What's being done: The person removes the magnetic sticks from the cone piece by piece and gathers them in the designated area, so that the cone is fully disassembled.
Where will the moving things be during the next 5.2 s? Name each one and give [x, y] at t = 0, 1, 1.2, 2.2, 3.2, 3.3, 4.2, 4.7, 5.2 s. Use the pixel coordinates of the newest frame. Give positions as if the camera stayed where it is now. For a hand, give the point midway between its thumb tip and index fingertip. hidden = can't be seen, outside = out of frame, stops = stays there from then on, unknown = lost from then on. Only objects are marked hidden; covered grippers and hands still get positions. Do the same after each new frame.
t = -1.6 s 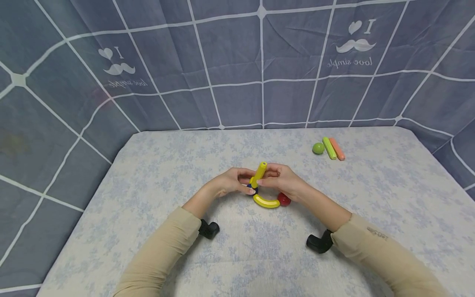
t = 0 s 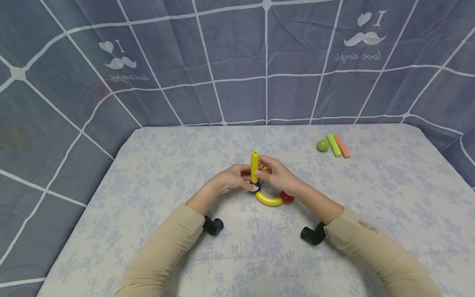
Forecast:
straight yellow magnetic stick: [255, 167] [264, 158] [271, 158] [307, 151] [339, 145] [343, 146] [362, 148] [359, 149] [354, 148]
right hand: [251, 170] [262, 162] [269, 160] [304, 152] [335, 146] [339, 146] [358, 145] [356, 148] [352, 147]

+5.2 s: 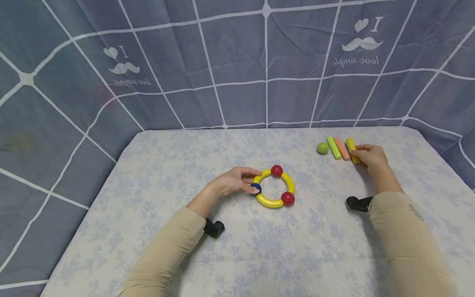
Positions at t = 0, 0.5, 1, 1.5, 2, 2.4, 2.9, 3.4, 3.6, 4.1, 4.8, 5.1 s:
left hand: [258, 183] [258, 183] [258, 183] [258, 183] [258, 184] [255, 187] [264, 199] [267, 203] [268, 204] [266, 202] [263, 203] [261, 204]
right hand: [352, 150] [350, 149] [351, 148] [356, 140] [334, 152] [306, 173] [288, 196] [281, 204] [280, 205] [280, 206] [283, 205] [288, 203]

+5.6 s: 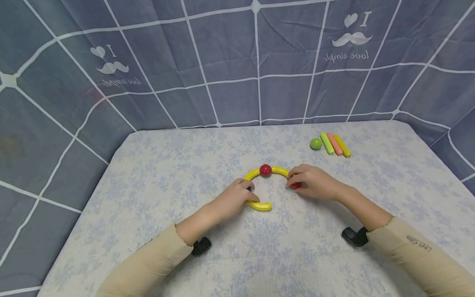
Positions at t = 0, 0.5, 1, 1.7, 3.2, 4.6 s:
curved yellow magnetic stick: [258, 206] [258, 211] [264, 214] [271, 218] [269, 216] [288, 166]
curved yellow magnetic stick: [281, 171] [278, 168] [271, 166] [266, 168] stops
curved yellow magnetic stick: [252, 175] [249, 178] [246, 182] [246, 189] stops
red magnetic ball: [295, 184] [293, 175] [286, 168] [281, 166] stops
red magnetic ball: [266, 170] [263, 173] [257, 175] stops
blue magnetic ball: hidden [248, 194] [251, 200] hidden [254, 207] [253, 208]
left hand: [252, 203] [251, 205] [254, 210] [260, 212] [252, 207] [251, 208]
right hand: [290, 190] [289, 179] [281, 171] [275, 171] [261, 218] [281, 162]

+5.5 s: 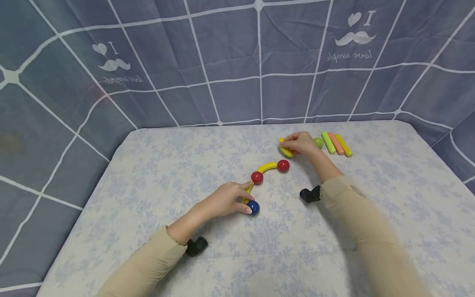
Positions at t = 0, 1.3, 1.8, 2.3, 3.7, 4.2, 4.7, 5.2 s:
left hand: [251, 208] [252, 207] [253, 204] [254, 174] [264, 168] stops
right hand: [280, 144] [276, 142] [281, 144] [282, 158] [277, 166] [278, 168] stops

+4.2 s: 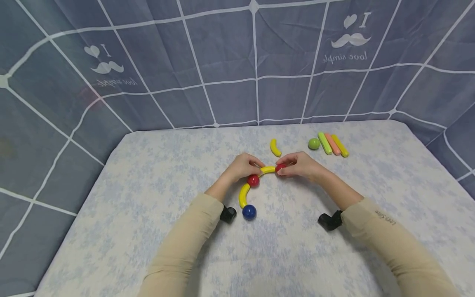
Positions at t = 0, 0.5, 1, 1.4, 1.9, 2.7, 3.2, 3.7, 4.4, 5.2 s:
red magnetic ball: [281, 169] [280, 170] [281, 172] [286, 172] [301, 166] [318, 154] stops
right hand: [276, 169] [275, 171] [275, 172] [280, 172] [296, 164] [313, 152] [315, 152] [315, 151] [315, 151] [310, 146]

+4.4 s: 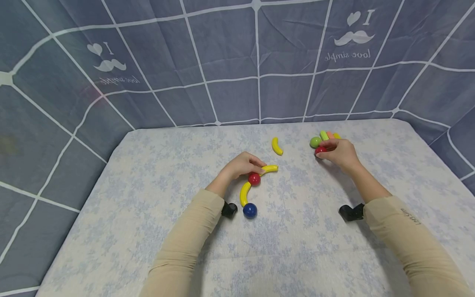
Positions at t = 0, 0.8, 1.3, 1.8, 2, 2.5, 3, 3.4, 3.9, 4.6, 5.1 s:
curved yellow magnetic stick: [268, 168] [267, 170] [267, 170] [266, 169] [267, 168] [268, 170] [270, 174] [272, 179] [274, 182] [279, 183] [285, 177]
left hand: [263, 170] [260, 168] [249, 176] [252, 180] stops
right hand: [317, 150] [312, 145] [289, 154] [263, 166] [260, 169] [260, 172] [261, 176] [263, 180] [264, 183] [270, 184] [276, 176]

